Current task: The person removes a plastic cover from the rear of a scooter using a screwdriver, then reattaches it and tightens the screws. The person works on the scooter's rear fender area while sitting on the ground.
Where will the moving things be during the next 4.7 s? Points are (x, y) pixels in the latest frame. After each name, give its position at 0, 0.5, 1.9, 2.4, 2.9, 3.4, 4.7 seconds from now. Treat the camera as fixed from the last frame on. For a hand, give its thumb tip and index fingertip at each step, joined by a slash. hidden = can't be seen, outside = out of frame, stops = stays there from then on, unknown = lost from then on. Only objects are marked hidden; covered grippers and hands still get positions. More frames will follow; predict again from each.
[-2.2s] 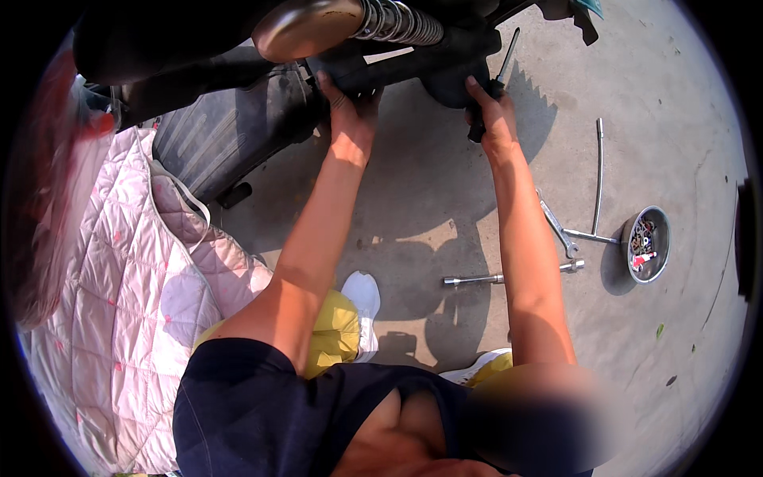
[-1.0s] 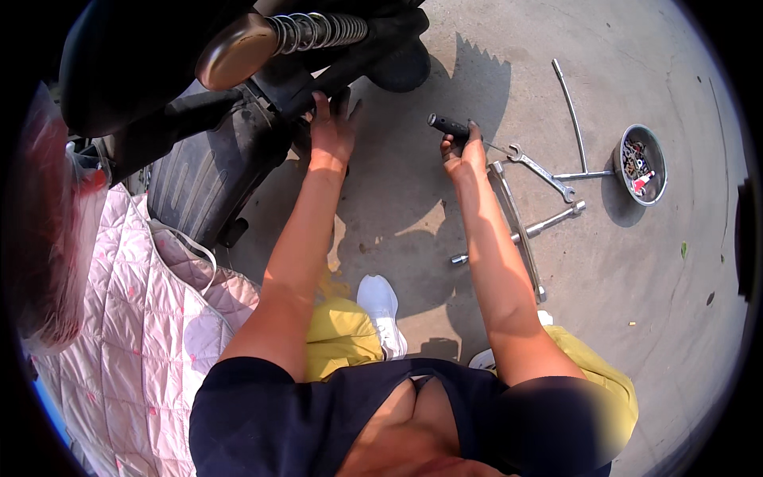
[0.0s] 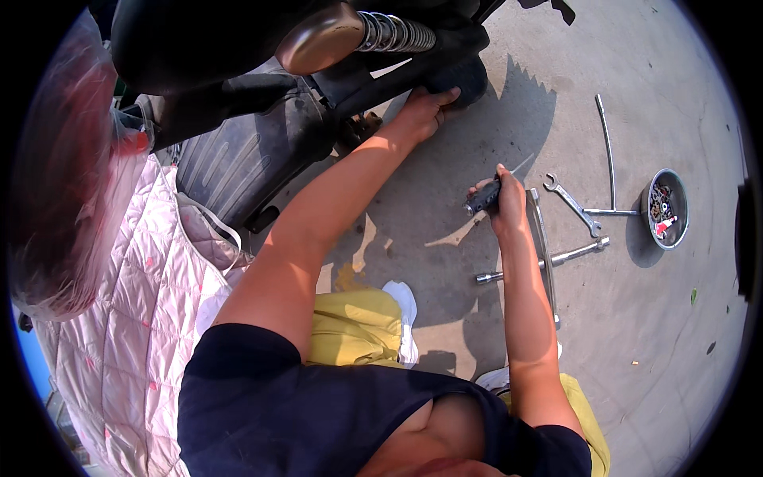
black-handled screwdriver: (492, 191) (476, 234) (474, 160) (513, 149) (502, 161) (499, 160) (507, 155)
left hand: (459, 89)/(454, 79) (449, 119)/(442, 111) (446, 78)/(454, 73) (447, 76)/(451, 71) (446, 76)/(448, 68) stops
right hand: (504, 166)/(489, 170) (475, 221)/(467, 222) (471, 182)/(484, 163) (549, 171)/(535, 167) (528, 185)/(519, 183) (518, 190)/(517, 184) (543, 180)/(531, 180)

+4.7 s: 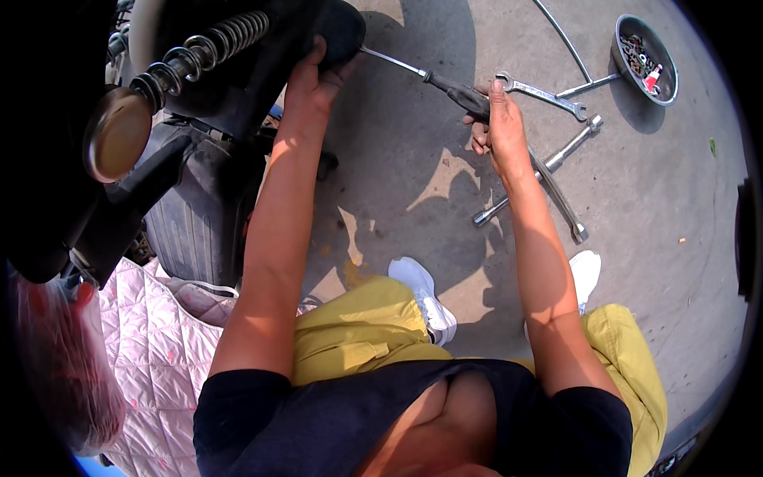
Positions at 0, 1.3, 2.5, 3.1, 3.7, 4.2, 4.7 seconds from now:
black-handled screwdriver: (433, 79) (431, 88) (432, 79) (434, 83) (440, 84) (428, 93) (427, 91)
left hand: (322, 37)/(321, 28) (315, 33)/(331, 32) (359, 48)/(358, 43) (356, 49)/(354, 44) (366, 57)/(362, 51) (335, 41)/(344, 38) (333, 41)/(345, 38)
right hand: (487, 85)/(476, 91) (472, 113)/(464, 101) (472, 104)/(458, 100) (472, 108)/(460, 103) (477, 110)/(464, 103) (467, 121)/(455, 109) (464, 119)/(455, 106)

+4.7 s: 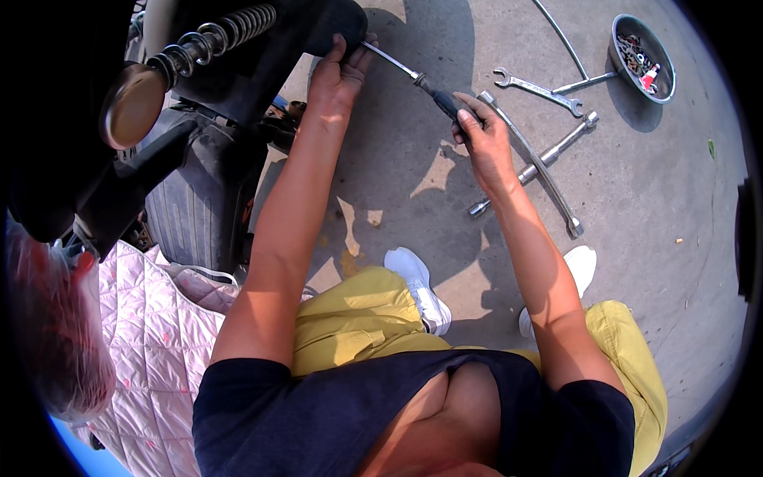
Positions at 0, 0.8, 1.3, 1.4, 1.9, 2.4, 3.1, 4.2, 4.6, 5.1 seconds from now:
left hand: (336, 35)/(348, 33) (338, 35)/(347, 32) (339, 35)/(351, 33) (339, 35)/(352, 33) (338, 36)/(351, 33) (338, 37)/(352, 34) (339, 39)/(349, 35) (400, 61)/(414, 70) (434, 75)/(433, 79) (436, 75)/(430, 84)
right hand: (459, 112)/(452, 100) (471, 103)/(458, 102) (473, 99)/(460, 100) (467, 101)/(457, 101) (474, 98)/(463, 112) (455, 92)/(442, 108) (446, 90)/(449, 95) (458, 86)/(443, 105) (458, 96)/(444, 112) (463, 100)/(441, 117)

